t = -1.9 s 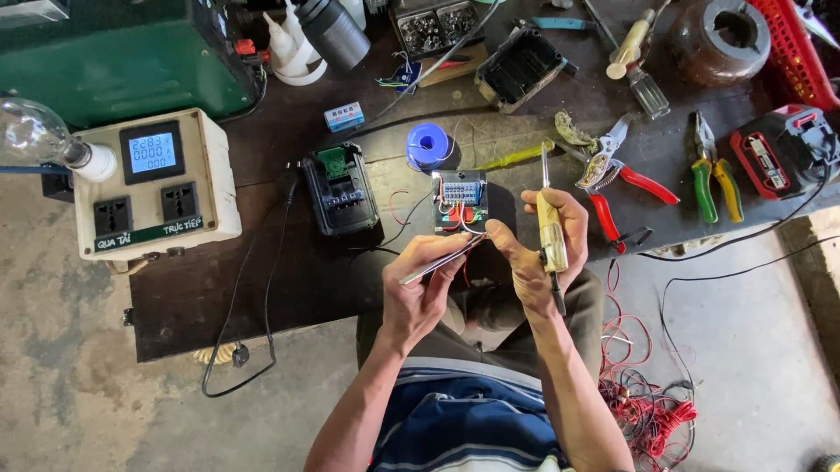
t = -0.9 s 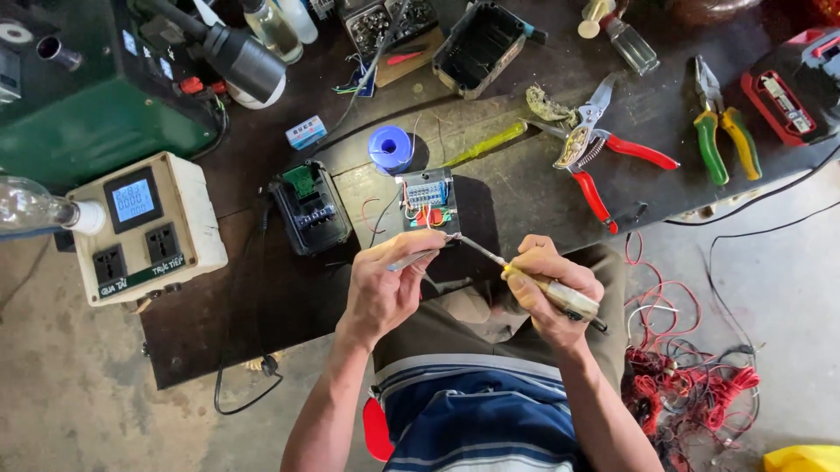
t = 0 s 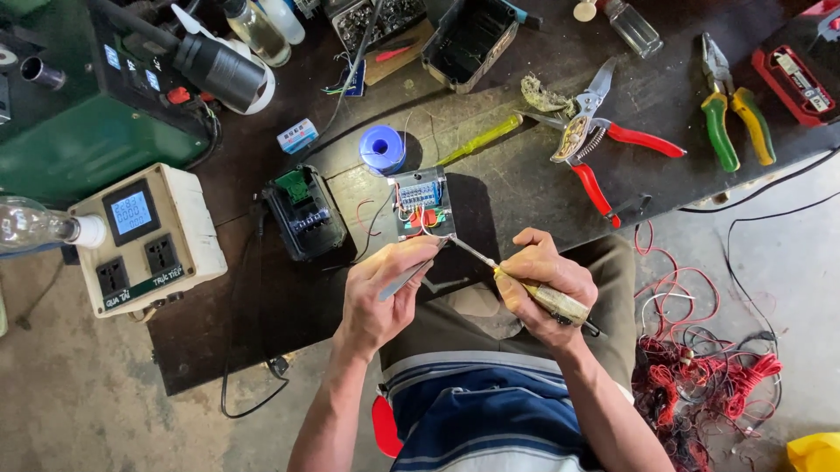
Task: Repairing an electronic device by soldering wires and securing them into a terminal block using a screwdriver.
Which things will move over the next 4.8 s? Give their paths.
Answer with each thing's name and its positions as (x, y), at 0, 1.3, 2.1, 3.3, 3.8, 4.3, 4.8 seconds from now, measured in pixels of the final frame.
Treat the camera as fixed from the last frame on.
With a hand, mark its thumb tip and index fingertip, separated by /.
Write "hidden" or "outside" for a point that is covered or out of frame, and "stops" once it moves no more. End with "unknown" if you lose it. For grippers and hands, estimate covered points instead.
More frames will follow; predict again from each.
metal tweezers: (408, 274) (425, 276) (437, 263) (444, 248) (444, 234) stops
left hand: (428, 263)/(441, 253) (427, 266)/(451, 255) (434, 255)/(459, 246) (445, 247)/(462, 242) (449, 238)/(460, 239) stops

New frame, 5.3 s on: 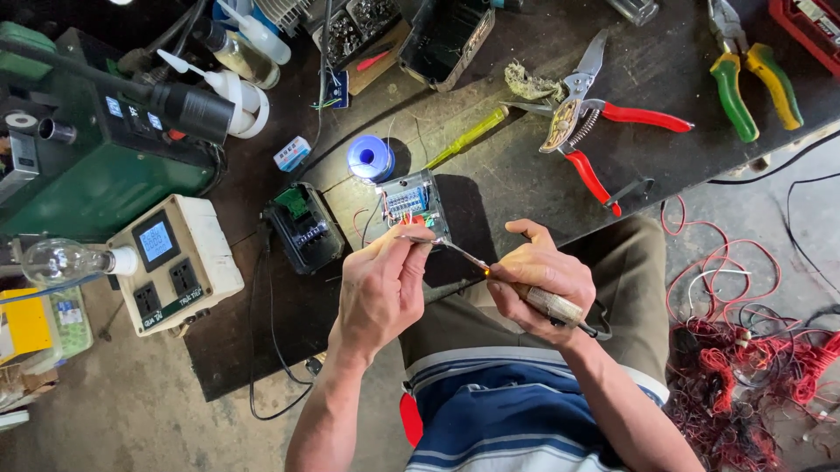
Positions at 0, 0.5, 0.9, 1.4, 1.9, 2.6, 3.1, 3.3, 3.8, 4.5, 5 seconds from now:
soldering iron with cream handle: (512, 285) (516, 284) (521, 282) (519, 282) (515, 285) (512, 284) (518, 281) (532, 265) (466, 56) outside outside
metal tweezers: (417, 240) (419, 240) (422, 237) (422, 236) (420, 236) (419, 237) (418, 237) (418, 238) (405, 252) hidden hidden
left hand: (426, 241)/(437, 242) (426, 242)/(437, 243) (426, 241)/(437, 242) (424, 241)/(436, 243) (425, 241)/(438, 243) (424, 241)/(438, 241) (424, 242)/(434, 243) (421, 245)/(431, 245) (403, 259)/(409, 252) (401, 239)/(409, 243) (427, 247)/(416, 252)
right hand: (486, 282)/(491, 275) (489, 282)/(496, 274) (495, 281)/(502, 270) (495, 280)/(500, 270) (487, 283)/(492, 276) (487, 282)/(491, 276) (495, 281)/(500, 274) (515, 264)/(523, 246) (437, 58)/(439, 53) outside outside

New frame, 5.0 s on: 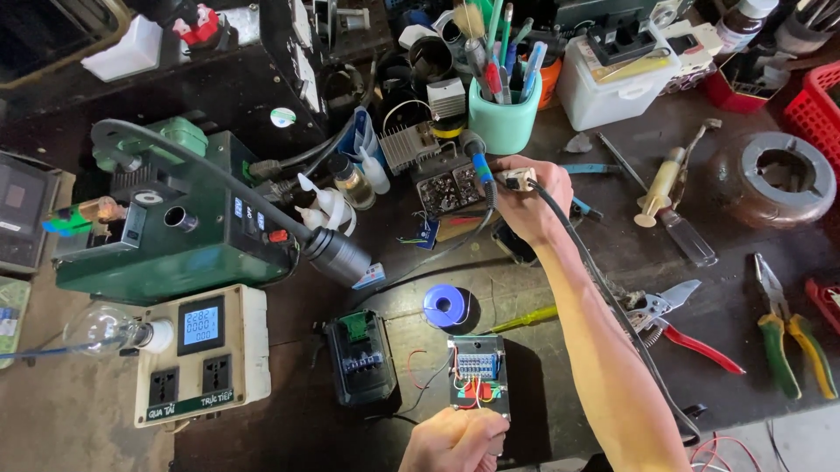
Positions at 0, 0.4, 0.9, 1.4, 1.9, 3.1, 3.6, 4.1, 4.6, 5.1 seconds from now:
soldering iron with cream handle: (507, 177) (509, 177) (506, 178) (506, 179) (505, 179) (573, 232) outside outside stops
metal tweezers: hidden hidden hidden hidden hidden hidden (490, 449) (498, 429) (501, 422) (504, 420)
left hand: (513, 439)/(501, 441) (500, 427)/(497, 438) (490, 423)/(496, 440) (492, 421)/(496, 436) (497, 424)/(499, 433) (498, 448)/(505, 435) (501, 444)/(509, 432) (512, 436)/(514, 426) (513, 431)/(513, 426) (518, 430)/(516, 426)
right hand: (486, 176)/(489, 173) (486, 176)/(487, 173) (483, 176)/(486, 173) (485, 175)/(486, 171) (486, 176)/(485, 170) (536, 222)/(534, 216) outside outside/(586, 471) stops

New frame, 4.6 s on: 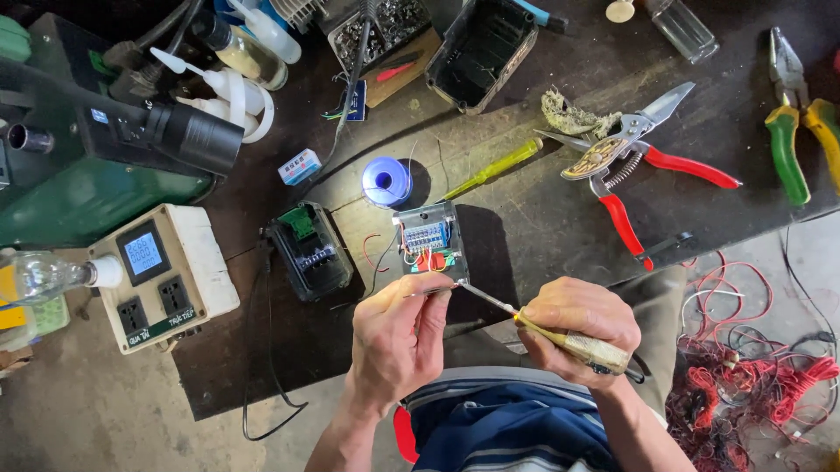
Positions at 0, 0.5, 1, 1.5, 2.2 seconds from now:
metal tweezers: (433, 288) (434, 286) (433, 284) (437, 281) (437, 271)
left hand: (445, 296)/(447, 290) (447, 293)/(450, 290) (449, 290)/(450, 288) (454, 288)/(454, 287) (459, 286)/(458, 285)

